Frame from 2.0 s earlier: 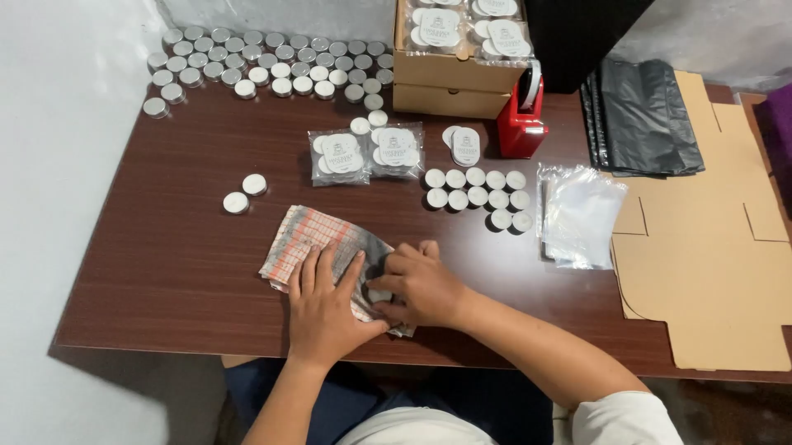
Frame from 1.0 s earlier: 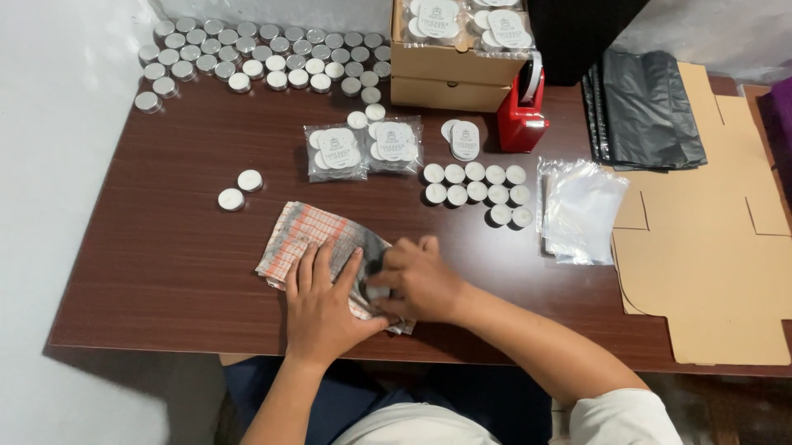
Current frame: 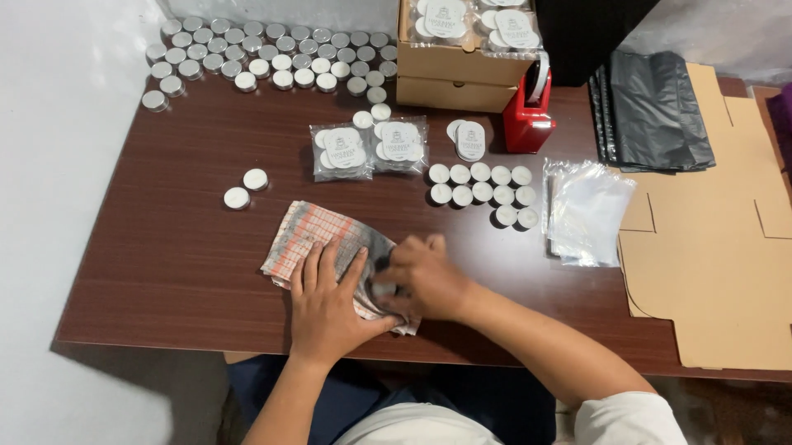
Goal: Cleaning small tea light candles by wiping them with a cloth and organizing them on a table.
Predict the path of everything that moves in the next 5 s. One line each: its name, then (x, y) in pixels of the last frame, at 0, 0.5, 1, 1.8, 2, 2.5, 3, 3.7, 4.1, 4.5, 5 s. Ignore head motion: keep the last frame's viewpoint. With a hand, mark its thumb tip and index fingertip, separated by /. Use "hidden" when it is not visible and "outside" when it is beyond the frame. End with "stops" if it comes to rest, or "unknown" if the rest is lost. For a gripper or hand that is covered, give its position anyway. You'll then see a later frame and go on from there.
white tea light candle: (385, 286) (393, 262) (388, 281) (398, 249) (386, 276) (387, 271) (390, 267) (396, 253) (403, 249) (429, 238) hidden
left hand: (392, 323)/(363, 252) (398, 320)/(364, 252) (399, 321)/(364, 252) (399, 320)/(365, 252) (399, 321)/(365, 252) (400, 319)/(364, 252) (399, 320)/(365, 252) (402, 321)/(364, 253) (401, 320)/(363, 251) (401, 322)/(363, 253) (396, 329)/(381, 308)
right hand: (382, 302)/(380, 282) (388, 277)/(391, 258) (385, 293)/(384, 275) (395, 261)/(395, 244) (384, 290)/(380, 273) (385, 286)/(383, 266) (388, 283)/(388, 264) (391, 266)/(393, 247) (397, 266)/(397, 236) (420, 239)/(419, 237) (424, 277)/(412, 267)

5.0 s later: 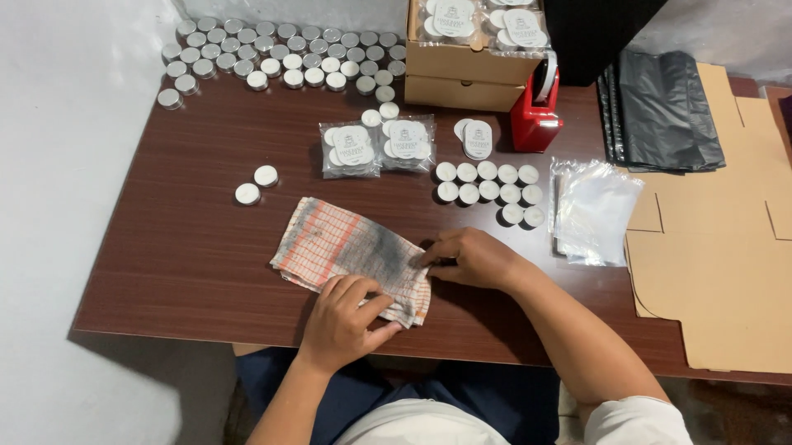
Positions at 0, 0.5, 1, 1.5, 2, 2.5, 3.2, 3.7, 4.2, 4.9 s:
white tea light candle: hidden hidden hidden hidden hidden hidden (412, 265) (405, 282) (418, 250) (412, 260)
left hand: (403, 325)/(387, 304) (387, 304)/(388, 303) (410, 305)/(401, 298) (400, 297)/(402, 306) (402, 298)/(408, 293) (400, 306)/(407, 305) (415, 327)/(408, 316) (411, 325)/(404, 321) (408, 321)/(404, 321) (408, 318)/(404, 319)
right hand: (430, 273)/(419, 264) (432, 261)/(428, 256) (430, 273)/(429, 253) (445, 253)/(443, 247) (445, 250)/(444, 242) (449, 257)/(440, 245) (399, 283)/(390, 250) (403, 297)/(392, 275) (414, 263)/(407, 241) (409, 276)/(401, 252)

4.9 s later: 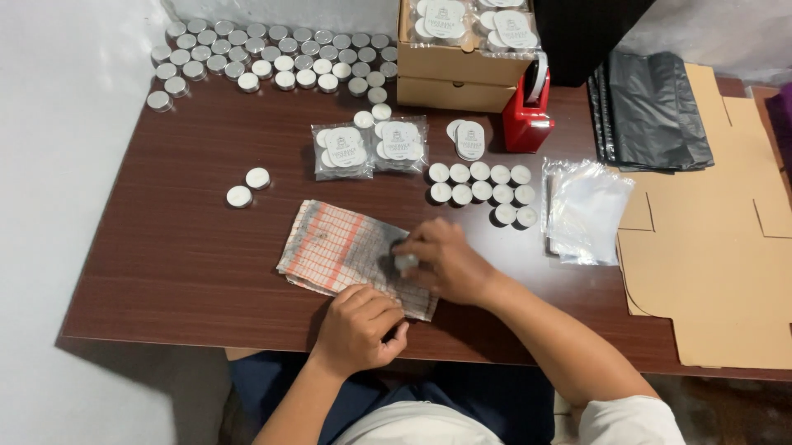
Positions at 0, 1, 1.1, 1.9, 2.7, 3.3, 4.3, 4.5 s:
white tea light candle: (406, 261) (403, 282) (417, 248) (458, 222) (473, 214) (483, 209) stops
white tea light candle: (239, 197) (239, 197) (239, 197) (239, 197) (239, 197) (236, 199) (396, 270) (399, 270)
left hand: (402, 319)/(399, 320) (402, 322)/(398, 323) (402, 321)/(397, 322) (402, 321)/(400, 319) (401, 319)/(396, 318) (254, 205)/(230, 182) (404, 303)/(381, 245) (404, 307)/(378, 242)
right hand: (403, 277)/(395, 253) (402, 297)/(389, 277) (414, 261)/(409, 239) (452, 235)/(453, 212) (446, 234)/(459, 227) (411, 271)/(408, 249) (396, 281)/(394, 262) (396, 284)/(395, 261)

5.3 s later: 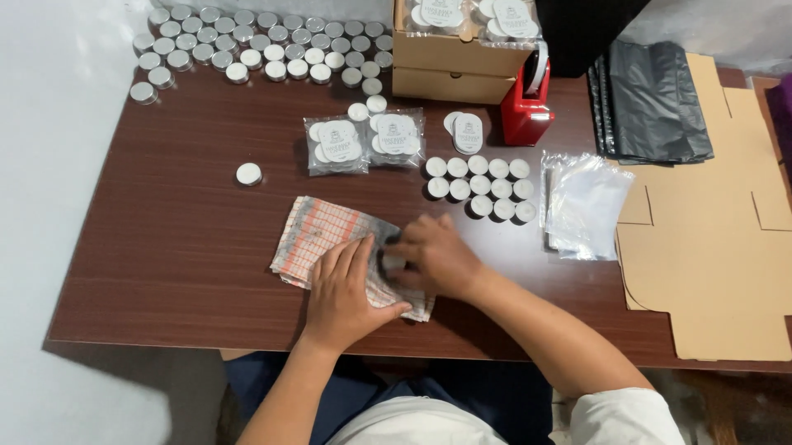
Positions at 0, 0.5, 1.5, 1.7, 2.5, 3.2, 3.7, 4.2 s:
white tea light candle: (394, 261) (394, 265) (393, 292) (412, 242) (393, 286) (404, 257) (394, 289) (412, 236)
right hand: (393, 278)/(387, 254) (392, 279)/(388, 257) (392, 308)/(386, 286) (407, 252)/(411, 233) (388, 298)/(390, 277) (397, 273)/(398, 250) (390, 303)/(390, 281) (405, 246)/(408, 229)

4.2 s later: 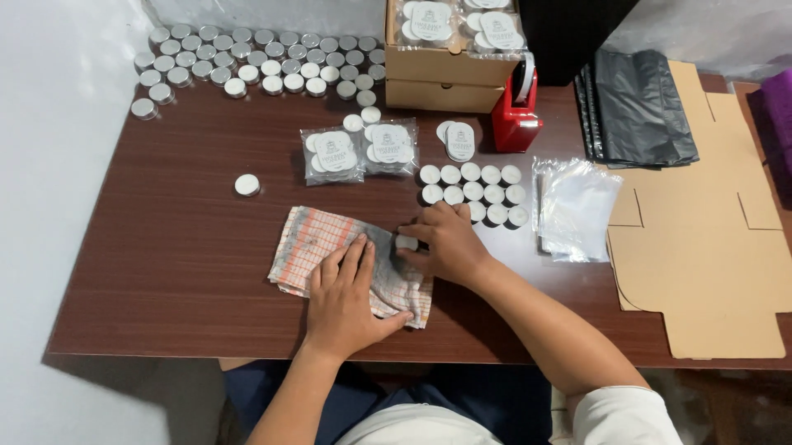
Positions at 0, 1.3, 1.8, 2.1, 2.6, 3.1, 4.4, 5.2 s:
white tea light candle: (407, 242) (403, 251) (396, 263) (395, 270) (392, 277) (400, 253) (404, 243) (387, 286)
right hand: (401, 252)/(403, 236) (399, 266)/(406, 247) (391, 280)/(393, 257) (392, 288)/(390, 265) (388, 292)/(385, 270) (396, 269)/(398, 249) (400, 253)/(398, 236) (382, 298)/(380, 280)

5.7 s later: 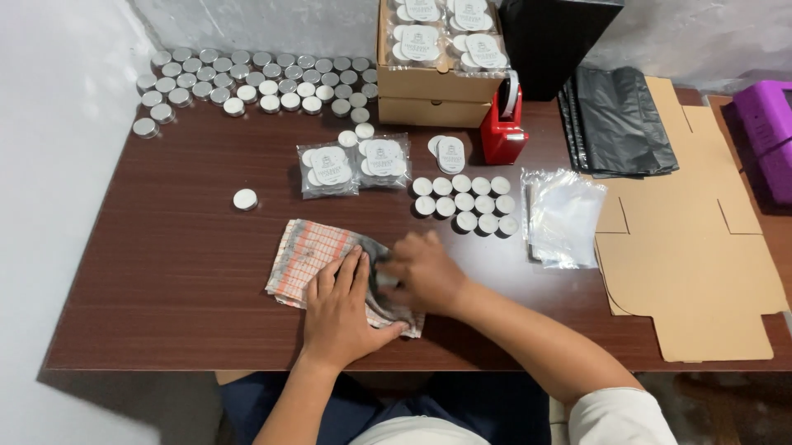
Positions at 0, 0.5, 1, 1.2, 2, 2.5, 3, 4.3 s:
white tea light candle: (387, 279) (397, 255) (402, 249) (413, 245) (391, 294) (447, 227) (445, 223) (448, 221)
white tea light candle: (245, 199) (245, 199) (245, 199) (245, 199) (245, 199) (245, 199) (245, 199) (387, 277)
left hand: (400, 328)/(366, 258) (402, 327)/(366, 257) (403, 326)/(366, 256) (404, 327)/(366, 259) (397, 327)/(367, 258) (405, 327)/(366, 259) (404, 327)/(366, 260) (394, 303)/(370, 250)
right hand: (381, 291)/(384, 272) (392, 266)/(393, 249) (400, 254)/(396, 236) (421, 238)/(403, 226) (393, 306)/(379, 286) (450, 238)/(454, 229) (444, 235)/(448, 219) (400, 276)/(397, 263)

